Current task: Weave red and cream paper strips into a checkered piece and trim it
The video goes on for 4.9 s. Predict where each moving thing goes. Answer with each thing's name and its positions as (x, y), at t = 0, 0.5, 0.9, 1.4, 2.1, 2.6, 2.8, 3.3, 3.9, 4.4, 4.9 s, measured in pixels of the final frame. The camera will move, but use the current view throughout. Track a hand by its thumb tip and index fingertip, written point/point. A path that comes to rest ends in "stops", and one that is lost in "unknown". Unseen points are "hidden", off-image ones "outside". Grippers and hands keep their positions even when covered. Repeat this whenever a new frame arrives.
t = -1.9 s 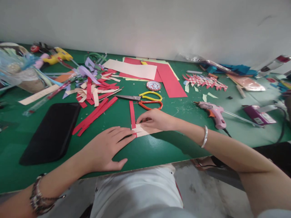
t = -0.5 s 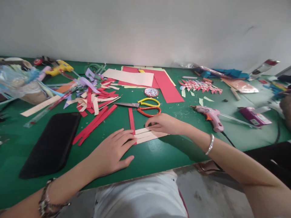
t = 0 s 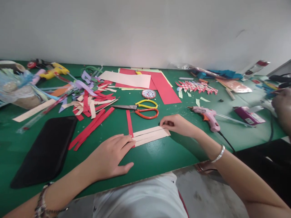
folded red paper strip: (95, 127) (95, 127) (98, 123) (100, 115) (149, 110) (155, 115) (155, 114) (157, 116) (159, 114) (169, 117) (172, 134)
left hand: (130, 160)/(135, 146) (135, 152)/(136, 147) (112, 117)/(106, 114) (112, 108)/(107, 108) (146, 116)/(146, 115) (133, 150)/(133, 134) (133, 147)/(133, 138) (131, 142)/(131, 137) (131, 142)/(131, 137) (134, 144)/(131, 138) (130, 141)/(131, 134)
right hand: (163, 127)/(161, 129) (169, 126)/(167, 128) (167, 124)/(165, 126) (166, 117)/(165, 119) (148, 119)/(152, 115) (149, 110)/(152, 113) (149, 110)/(152, 113) (150, 112)/(153, 115) (157, 112)/(159, 116) (169, 117)/(168, 118) (172, 136)/(169, 135)

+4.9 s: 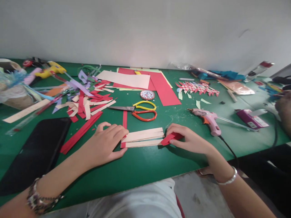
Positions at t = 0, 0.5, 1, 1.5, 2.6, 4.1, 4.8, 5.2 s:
folded red paper strip: (170, 139) (170, 140) (176, 135) (176, 135) (175, 138) (168, 133) stops
left hand: (125, 145)/(127, 137) (138, 151)/(136, 147) (162, 143)/(160, 139) (161, 140)/(161, 138) (162, 139)/(161, 142) (162, 140)/(161, 143) (161, 142)/(161, 143) (162, 141)/(164, 139)
right hand: (170, 140)/(166, 140) (169, 142)/(166, 142) (176, 134)/(174, 137) (176, 134)/(173, 137) (175, 136)/(169, 137) (166, 141)/(164, 138) (168, 142)/(169, 143) (165, 140)/(167, 141)

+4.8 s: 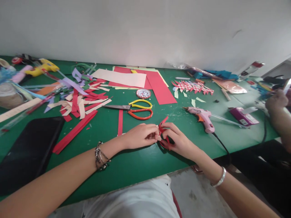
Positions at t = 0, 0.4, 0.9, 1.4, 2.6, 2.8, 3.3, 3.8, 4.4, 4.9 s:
folded red paper strip: (164, 133) (164, 132) (163, 133) (167, 130) (167, 149) stops
left hand: (156, 140)/(156, 141) (157, 139)/(160, 138) (156, 139)/(157, 142) (155, 140)/(158, 142) (155, 140)/(159, 142) (157, 139)/(161, 141) (158, 139)/(162, 134) (158, 139)/(160, 137) (158, 140)/(157, 141) (157, 132)/(154, 142)
right hand: (163, 140)/(164, 141) (161, 139)/(162, 139) (163, 133)/(162, 129) (171, 118)/(167, 113) (164, 122)/(164, 120) (161, 122)/(159, 119) (155, 125)/(155, 126) (154, 123)/(156, 125) stops

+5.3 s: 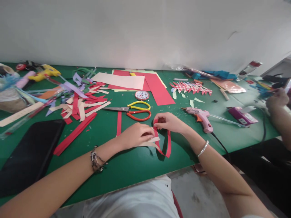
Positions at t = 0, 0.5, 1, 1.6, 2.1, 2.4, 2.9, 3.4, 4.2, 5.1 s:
left hand: (154, 137)/(154, 140) (152, 135)/(151, 135) (151, 135)/(153, 132) (145, 132)/(148, 136) (149, 132)/(153, 129) (150, 132)/(151, 131) (150, 130)/(153, 127) (150, 130)/(153, 126) (147, 125)/(151, 123) (151, 131)/(153, 128)

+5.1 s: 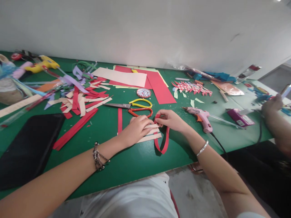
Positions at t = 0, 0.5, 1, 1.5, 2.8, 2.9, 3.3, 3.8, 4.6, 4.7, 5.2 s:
folded red paper strip: (162, 149) (160, 148) (160, 148) (160, 147) (157, 143) (157, 143) (157, 142) (158, 139) (158, 134) stops
left hand: (152, 128)/(154, 126) (150, 127)/(152, 125) (151, 127)/(153, 126) (152, 131)/(154, 127) (159, 139)/(157, 133) (159, 140)/(157, 134) (158, 138)/(157, 136) (156, 136)/(155, 137) (155, 134)/(158, 133) (154, 133)/(158, 131) (152, 135)/(158, 134)
right hand: (154, 121)/(157, 120) (153, 120)/(156, 120) (153, 121)/(155, 119) (155, 119)/(154, 115) (167, 138)/(162, 135) (166, 139)/(162, 135) (166, 136)/(164, 135) (164, 132)/(164, 134) (158, 131)/(159, 131) (158, 131)/(159, 131) (159, 132)/(159, 133)

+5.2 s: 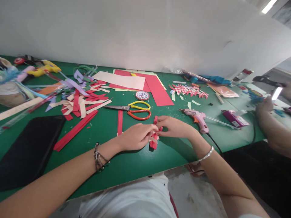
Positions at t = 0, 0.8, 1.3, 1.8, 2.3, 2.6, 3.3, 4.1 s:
left hand: (150, 136)/(156, 135) (155, 146)/(154, 146) (153, 146)/(155, 144) (153, 147)/(157, 138) (145, 131)/(144, 128) (145, 129)/(145, 128) (144, 126)/(144, 127) (145, 129)/(145, 126)
right hand: (157, 133)/(157, 134) (157, 130)/(155, 125) (157, 128)/(155, 125) (156, 122)/(153, 120) (154, 123)/(151, 122) (157, 122)/(152, 121) (158, 124)/(155, 123) (155, 120)/(150, 117)

